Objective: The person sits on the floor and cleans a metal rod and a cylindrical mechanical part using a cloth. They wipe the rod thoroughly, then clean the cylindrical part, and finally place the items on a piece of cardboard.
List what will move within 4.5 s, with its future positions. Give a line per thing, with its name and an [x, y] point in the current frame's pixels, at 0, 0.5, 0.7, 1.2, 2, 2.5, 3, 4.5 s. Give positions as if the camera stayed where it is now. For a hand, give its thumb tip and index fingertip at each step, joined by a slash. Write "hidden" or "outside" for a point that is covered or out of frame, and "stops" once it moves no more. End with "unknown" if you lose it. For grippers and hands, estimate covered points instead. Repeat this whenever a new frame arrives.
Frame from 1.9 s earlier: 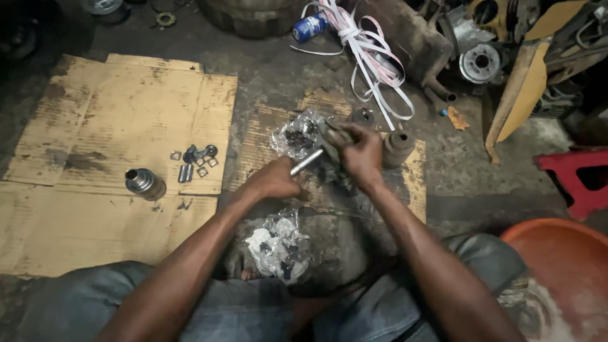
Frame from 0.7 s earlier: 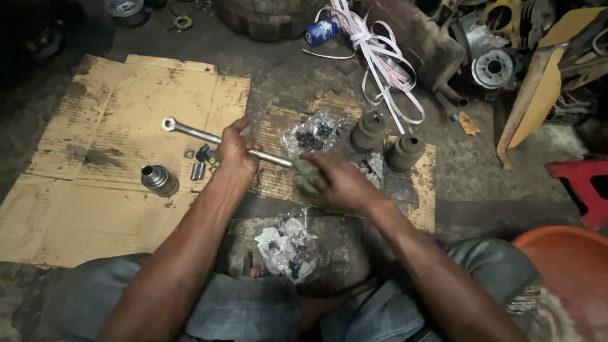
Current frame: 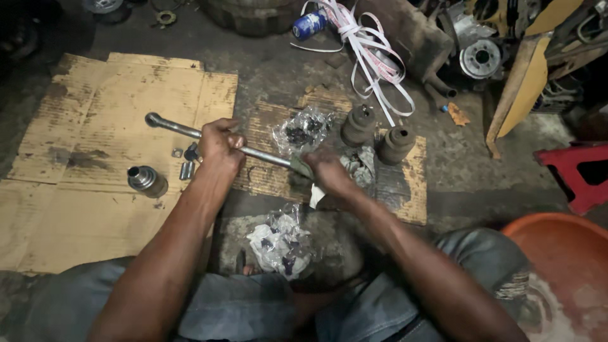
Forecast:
metal rod with ring ends: [228, 145] [240, 141] [242, 145] [225, 143] [203, 139] [166, 164] [183, 175] [183, 175]
dark green cloth: [306, 171] [317, 156] [311, 166] [287, 186] [342, 146] [346, 138] [358, 139] hidden
ribbed cylindrical joint boot: [358, 125] [358, 125] [358, 125] [358, 125] [358, 125] [358, 125] [358, 125] [263, 126]
crumpled gray rag: [359, 166] [359, 166] [359, 166] [359, 166] [359, 166] [359, 166] [359, 166] [377, 98]
left hand: [231, 122]/[228, 122] [221, 113]/[222, 128] [238, 114]/[233, 127] [237, 122]/[240, 120] [214, 122]/[210, 131] [188, 159]/[168, 149] [288, 144]/[277, 124] [268, 136]/[222, 104]
right hand: [308, 154]/[303, 168] [316, 158]/[308, 149] [318, 166]/[308, 149] [282, 190]/[285, 170] [350, 122]/[357, 142] [339, 141]/[350, 126] [359, 131]/[361, 127] [385, 113]/[398, 92]

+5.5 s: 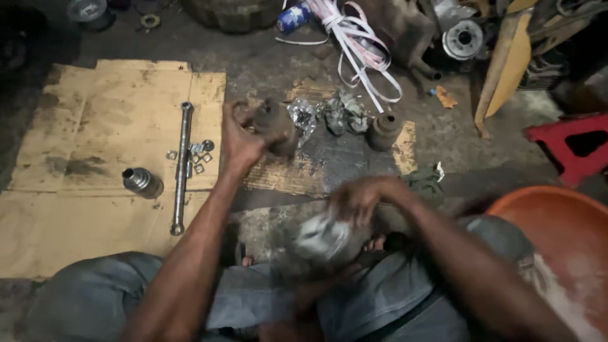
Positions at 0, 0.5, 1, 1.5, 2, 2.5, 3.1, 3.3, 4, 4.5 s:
ribbed cylindrical joint boot: [275, 127] [288, 137] [303, 132] [319, 138] [316, 142] [319, 139] [314, 139] [308, 139] [302, 144] [305, 138]
white printed plastic bag: [322, 236] [318, 248] stops
left hand: [286, 134]/[244, 98] [265, 115]/[287, 117] [284, 117]/[302, 120] [298, 114]/[311, 131] [300, 121]/[302, 123] [317, 146]/[310, 116] [324, 164]/[314, 119] [320, 160]/[308, 122] [297, 162]/[305, 125] [296, 157]/[303, 120]
right hand: [345, 218]/[330, 211] [361, 186]/[356, 161] [345, 166]/[340, 126] [330, 157]/[329, 115] [329, 154]/[328, 124] [335, 153]/[328, 119] [326, 158]/[326, 124] [340, 162]/[327, 119] [342, 131]/[303, 132] [350, 151]/[316, 134]

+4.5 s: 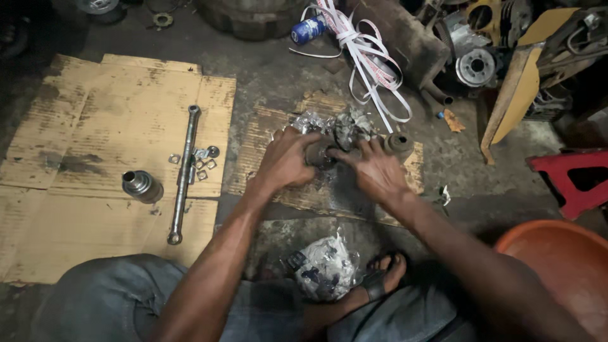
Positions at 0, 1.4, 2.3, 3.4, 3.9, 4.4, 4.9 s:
ribbed cylindrical joint boot: [320, 153] [320, 154] [315, 154] [281, 133] [264, 128] [273, 135] [279, 137]
left hand: [309, 171]/[319, 134] [313, 177]/[313, 136] [292, 165]/[303, 132] [296, 153]/[267, 119] [283, 130]/[279, 128] [262, 109]/[290, 135] [270, 119]/[291, 139]
right hand: [364, 169]/[331, 149] [343, 178]/[340, 150] [335, 184]/[323, 165] [353, 175]/[352, 150] [310, 157]/[309, 122] [329, 157]/[317, 148] [342, 170]/[338, 135]

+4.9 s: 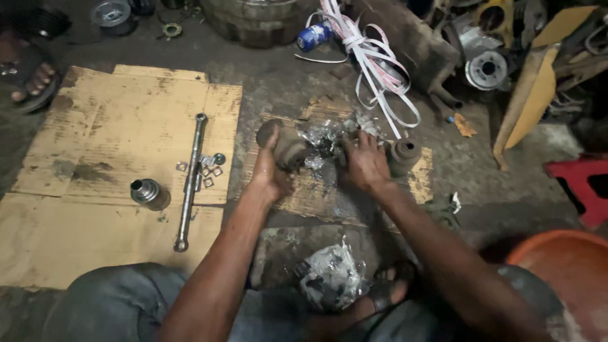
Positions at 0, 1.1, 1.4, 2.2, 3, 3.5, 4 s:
ribbed cylindrical joint boot: [283, 144] [318, 166] [321, 166] [320, 167] [313, 160] stops
left hand: [274, 126]/[295, 146] [317, 183]/[316, 149] [311, 181]/[315, 149] [305, 181]/[313, 155] [306, 178]/[300, 144] [309, 178]/[299, 142] [316, 178]/[302, 142]
right hand: [347, 176]/[343, 141] [358, 177]/[330, 162] [347, 197]/[329, 168] [347, 200]/[334, 167] [338, 184]/[334, 159] [349, 196]/[327, 160] [351, 186]/[327, 162]

